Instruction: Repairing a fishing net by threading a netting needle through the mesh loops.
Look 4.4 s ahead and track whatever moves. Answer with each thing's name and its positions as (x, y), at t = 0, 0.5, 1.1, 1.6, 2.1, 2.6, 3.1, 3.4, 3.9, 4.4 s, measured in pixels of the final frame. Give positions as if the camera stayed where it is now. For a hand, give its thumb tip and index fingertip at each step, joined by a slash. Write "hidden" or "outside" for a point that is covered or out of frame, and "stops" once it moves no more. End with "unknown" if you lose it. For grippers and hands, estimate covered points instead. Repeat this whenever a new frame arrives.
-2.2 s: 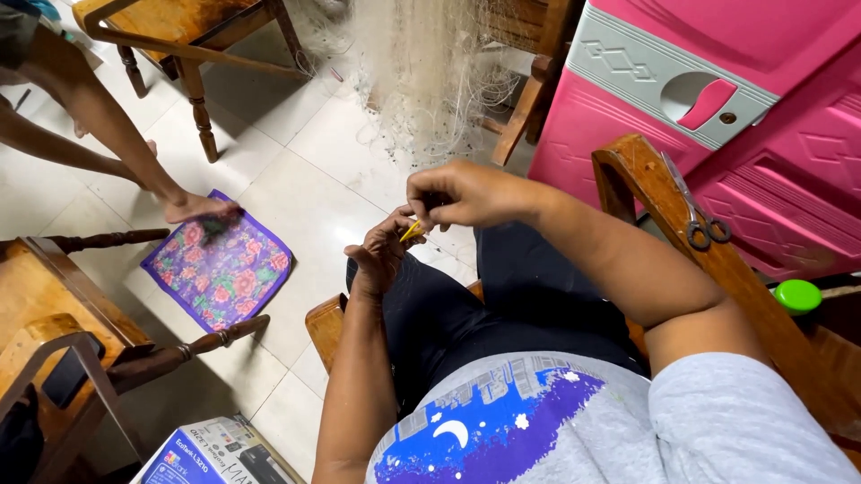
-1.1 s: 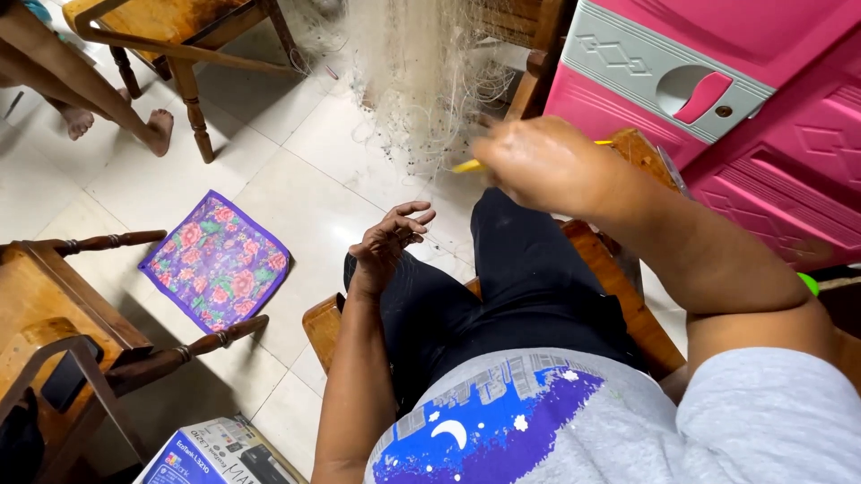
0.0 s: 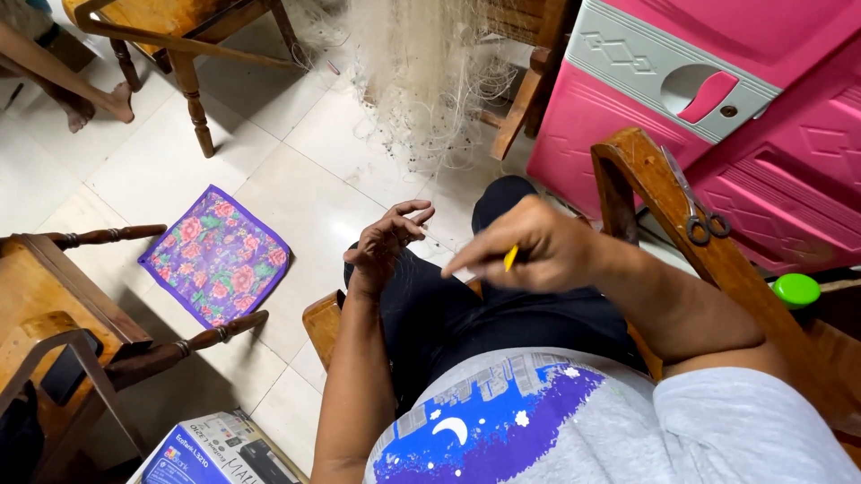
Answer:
yellow netting needle: (514, 253) (507, 207) (429, 183) (359, 183) (370, 209) (376, 217) (375, 219) (369, 237) (355, 236) (273, 90)
translucent white fishing net: (420, 78) (405, 79) (399, 58) (407, 73) (410, 80) (413, 79) (411, 72) (412, 70) (414, 67) (413, 146)
left hand: (331, 260)/(420, 230) (327, 270)/(338, 232) (303, 283)/(339, 256) (343, 298)/(353, 209) (338, 297)/(348, 208) (334, 293)/(361, 241) (307, 260)/(381, 245) (342, 263)/(367, 235) (346, 232)/(359, 224) (329, 232)/(343, 237)
right hand: (475, 271)/(448, 273) (459, 223)/(442, 225) (454, 187)/(397, 167) (359, 222)/(366, 212) (370, 230)/(375, 235) (375, 233)/(375, 241) (372, 231)/(371, 236) (374, 231)/(360, 231) (356, 239)/(352, 238) (262, 66)/(254, 69)

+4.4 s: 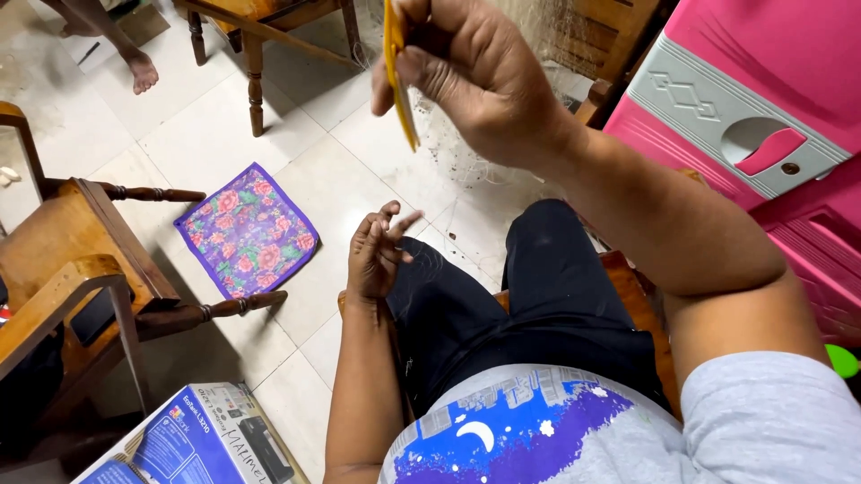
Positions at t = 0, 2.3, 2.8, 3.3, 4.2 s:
yellow netting needle: (397, 78) (410, 55) hidden hidden (423, 242)
translucent white fishing net: (471, 155) (466, 138) (471, 134) (469, 142) (480, 86)
left hand: (378, 223)/(389, 230) (405, 261)/(393, 243) (401, 253)/(399, 251) (394, 254)/(398, 257) (391, 248)/(394, 249)
right hand: (394, 55)/(384, 57) (522, 72)/(521, 75) unknown

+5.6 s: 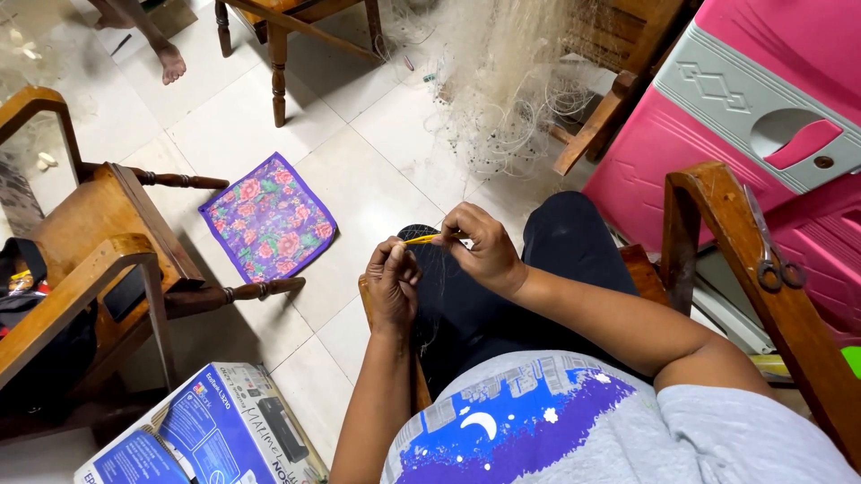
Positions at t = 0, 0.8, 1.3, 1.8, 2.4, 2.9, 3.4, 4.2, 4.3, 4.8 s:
yellow netting needle: (433, 239) (409, 244) (432, 235) (420, 241) (413, 249) (484, 257) (472, 345) (491, 330) (518, 282) (548, 214)
left hand: (398, 245)/(402, 246) (406, 246)/(408, 248) (401, 244)/(402, 246) (408, 246)/(410, 246) (415, 247)/(416, 250) (409, 237)/(411, 240) (411, 242)/(412, 247) (431, 257)/(431, 255) (430, 257)/(431, 254) (410, 250)/(413, 254)
right hand: (434, 234)/(446, 238) (413, 238)/(415, 241) (435, 231)/(438, 231) (426, 238)/(429, 241) (400, 259)/(400, 249) (471, 269)/(467, 238) (453, 364)/(409, 354) (465, 331)/(429, 310) (489, 288)/(453, 265) (517, 217)/(494, 202)

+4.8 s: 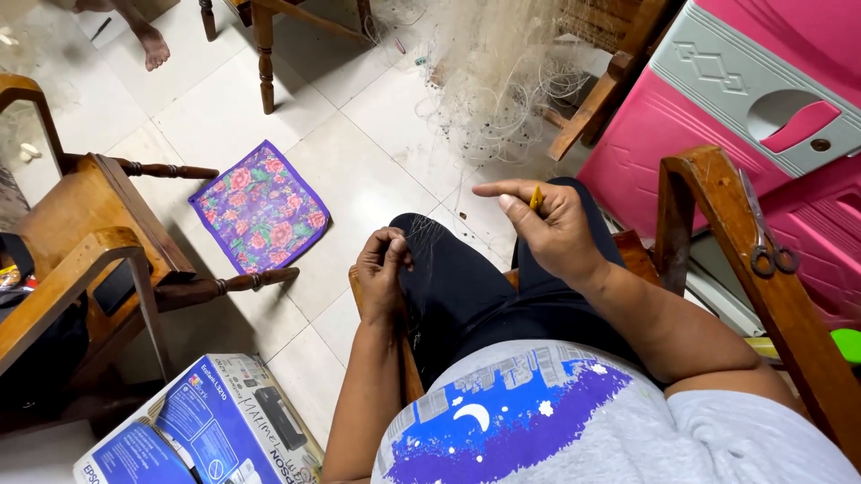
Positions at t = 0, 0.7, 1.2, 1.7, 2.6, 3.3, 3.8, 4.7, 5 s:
yellow netting needle: (537, 199) (459, 349) (445, 258) (443, 260) (431, 238) (493, 230) (493, 218) (626, 191) (492, 208)
left hand: (398, 238)/(402, 242) (427, 247)/(432, 234) (395, 262)/(435, 241) (386, 255)/(437, 245) (407, 242)/(435, 254) (417, 255)/(439, 246) (443, 251)/(440, 255) (430, 244)/(438, 252) (413, 239)/(432, 253)
right hand: (505, 202)/(481, 187) (443, 352)/(413, 343) (447, 250)/(444, 252) (447, 253)/(448, 247) (429, 235)/(430, 235) (491, 242)/(502, 239) (458, 233)/(462, 227) (638, 166)/(585, 128) (489, 189)/(460, 203)

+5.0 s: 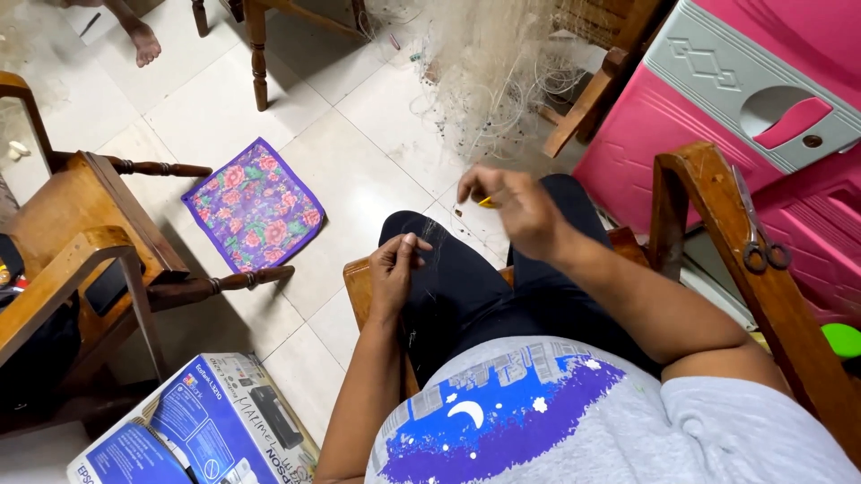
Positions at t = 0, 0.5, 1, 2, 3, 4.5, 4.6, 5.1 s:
yellow netting needle: (490, 200) (440, 239) (436, 239) (474, 267) (504, 363) (554, 214) (534, 210) (558, 211)
translucent white fishing net: (487, 73) (486, 74) (487, 75) (485, 81) (489, 72) (530, 18) (529, 19) (524, 22)
left hand: (410, 232)/(429, 246) (401, 233)/(424, 248) (406, 235)/(426, 252) (416, 236)/(438, 251) (433, 240)/(434, 247) (455, 231)/(448, 223) (448, 240)/(442, 230) (447, 227)/(440, 205)
right hand: (487, 180)/(457, 196) (438, 226)/(444, 233) (431, 233)/(437, 232) (471, 281)/(460, 267) (478, 375)/(452, 390) (525, 227)/(499, 200) (508, 223)/(481, 203) (529, 221)/(511, 217)

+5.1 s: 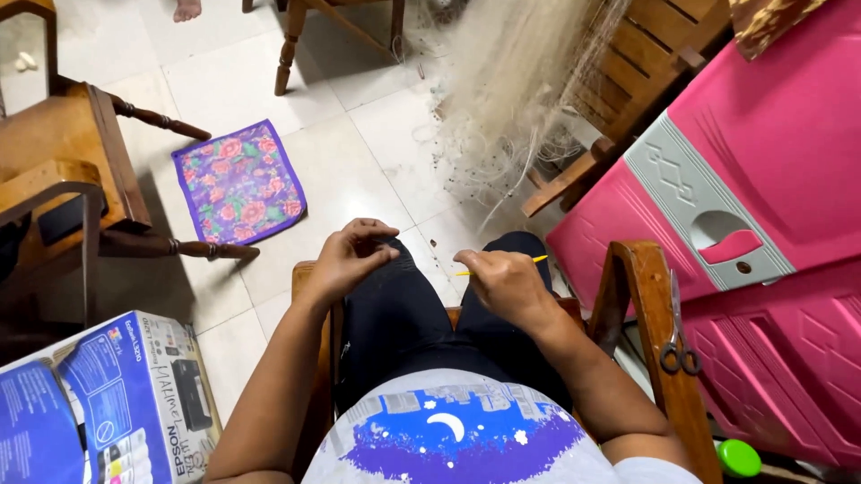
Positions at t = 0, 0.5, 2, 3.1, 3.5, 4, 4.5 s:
yellow netting needle: (502, 266) (514, 279) (513, 313) (510, 267) (470, 241) (432, 67) (406, 56)
translucent white fishing net: (509, 91) (509, 88) (516, 82) (498, 118) (499, 116) (551, 81) (556, 86)
left hand: (396, 254)/(396, 232) (390, 246)/(389, 250) (420, 266)/(487, 217) (453, 294)/(495, 236) (446, 281)/(488, 224) (446, 274)/(484, 222) (457, 276)/(458, 228)
right hand: (474, 269)/(458, 260) (486, 283)/(468, 269) (503, 316)/(483, 285) (503, 268)/(500, 260) (469, 243)/(467, 233) (438, 84)/(441, 82) (412, 70)/(411, 74)

